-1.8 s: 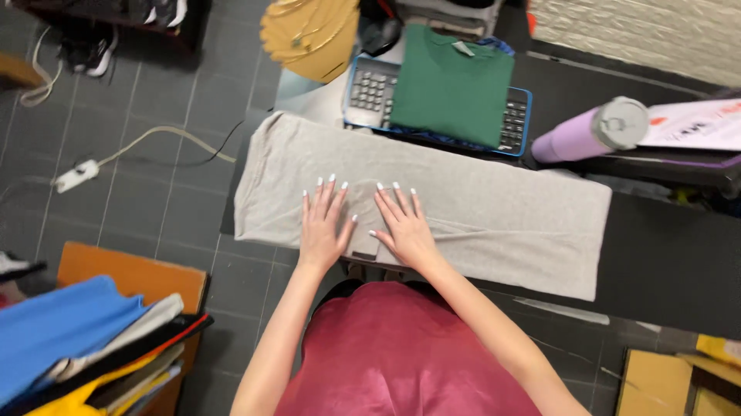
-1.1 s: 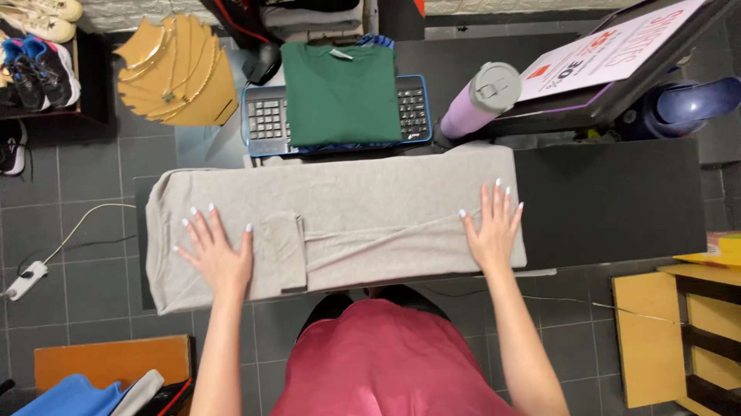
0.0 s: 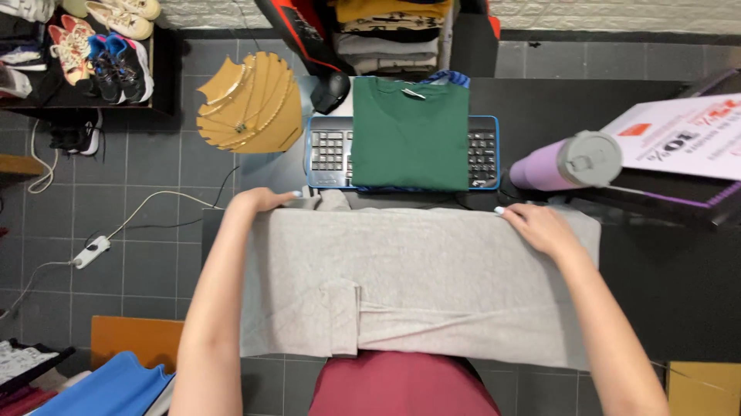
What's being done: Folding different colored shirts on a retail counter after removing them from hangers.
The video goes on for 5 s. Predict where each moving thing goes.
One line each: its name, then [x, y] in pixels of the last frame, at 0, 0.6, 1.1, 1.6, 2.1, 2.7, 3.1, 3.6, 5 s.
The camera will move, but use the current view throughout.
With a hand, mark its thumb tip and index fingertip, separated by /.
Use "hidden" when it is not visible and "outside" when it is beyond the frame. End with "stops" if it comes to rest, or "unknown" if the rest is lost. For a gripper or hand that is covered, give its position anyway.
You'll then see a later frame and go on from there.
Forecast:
light gray t-shirt: [417, 281] [410, 276] [400, 269] [396, 274] [392, 288] [403, 305] [403, 303] [396, 302] [389, 300]
left hand: [299, 195]/[271, 203] [294, 179]/[297, 178] [286, 141]/[276, 159] [220, 201]/[217, 193] [283, 313]/[273, 288] [259, 338]/[274, 314] [262, 354]/[280, 328] [295, 279]/[273, 248] [270, 337]/[266, 335]
right hand: [499, 210]/[501, 213] [493, 207]/[498, 208] [529, 216]/[526, 198] [590, 236]/[587, 228] [561, 301]/[554, 284] [583, 305]/[571, 291] [572, 317]/[563, 302] [524, 292]/[550, 265] [306, 362]/[293, 329]

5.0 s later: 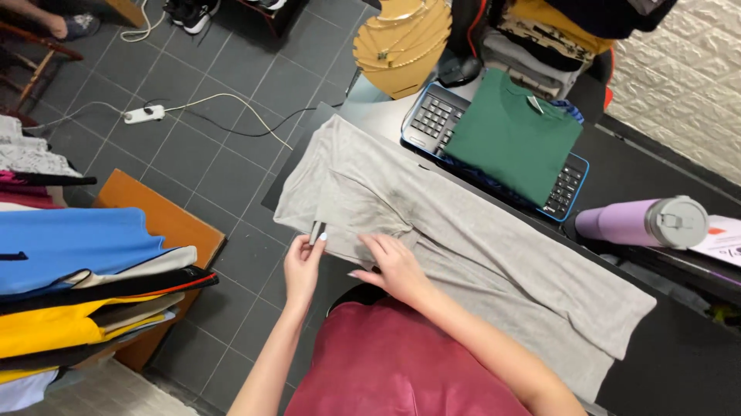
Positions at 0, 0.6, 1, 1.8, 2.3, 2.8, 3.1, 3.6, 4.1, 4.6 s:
light gray t-shirt: [452, 257] [456, 252] [458, 255] [460, 246] [462, 249] [461, 249] [461, 249] [451, 246] [481, 250] [422, 224]
left hand: [325, 239]/[319, 237] [362, 162]/[363, 149] [372, 150]/[370, 144] [416, 203]/[431, 183] [418, 212]/[432, 184] [420, 232]/[433, 184] [432, 243]/[443, 201] [435, 240]/[445, 201] [470, 246]/[482, 224] [470, 232]/[474, 223]
right hand: [355, 271]/[360, 237] [418, 215]/[425, 204] [431, 215]/[440, 203] [419, 231]/[429, 223] [396, 240]/[408, 246] [422, 268]/[423, 251] [570, 312]/[595, 320] [588, 324]/[600, 340] [586, 310]/[602, 295] [471, 278]/[484, 241]

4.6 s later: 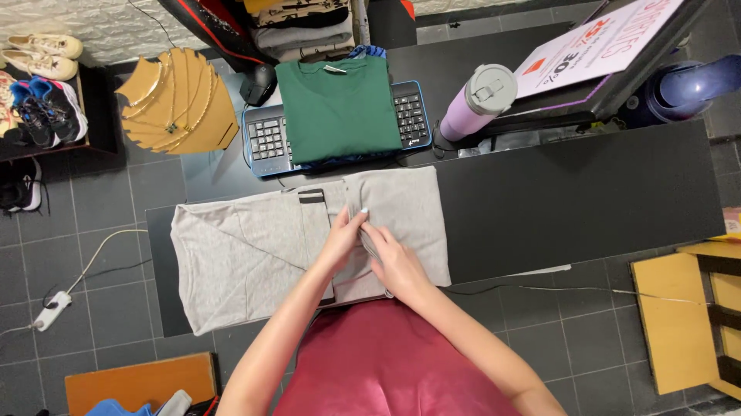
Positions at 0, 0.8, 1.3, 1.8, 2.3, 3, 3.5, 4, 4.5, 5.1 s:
light gray t-shirt: [313, 245] [313, 244] [314, 252] [303, 253] [321, 249] [373, 234] [387, 216] [388, 220] [389, 223] [361, 169]
left hand: [364, 213]/[364, 202] [300, 259]/[283, 239] [222, 320]/[192, 329] [203, 322]/[191, 324] [328, 305]/[328, 291] [362, 233]/[362, 209] [363, 255]/[344, 243] [368, 251]/[360, 219] [360, 254]/[341, 241] [327, 178]/[310, 160]
right hand: [375, 262]/[362, 225] [350, 240]/[348, 213] [216, 201]/[190, 209] [208, 204]/[190, 205] [320, 165]/[299, 177] [390, 223]/[376, 211] [429, 226]/[408, 221] [393, 251]/[387, 221] [431, 240]/[440, 223] [411, 175]/[415, 131]

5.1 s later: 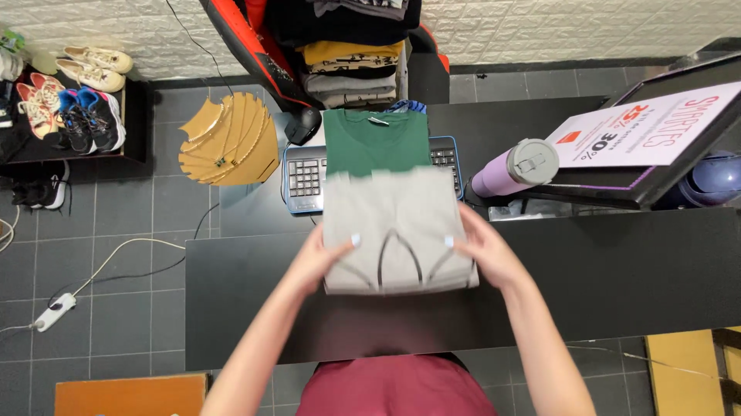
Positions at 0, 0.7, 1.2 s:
light gray t-shirt: [397, 231] [372, 152] [379, 112]
left hand: [365, 239]/[347, 216] [357, 175]/[325, 159] [360, 135]/[338, 105]
right hand: [446, 244]/[452, 200] [412, 177]/[425, 163] [422, 139]/[432, 110]

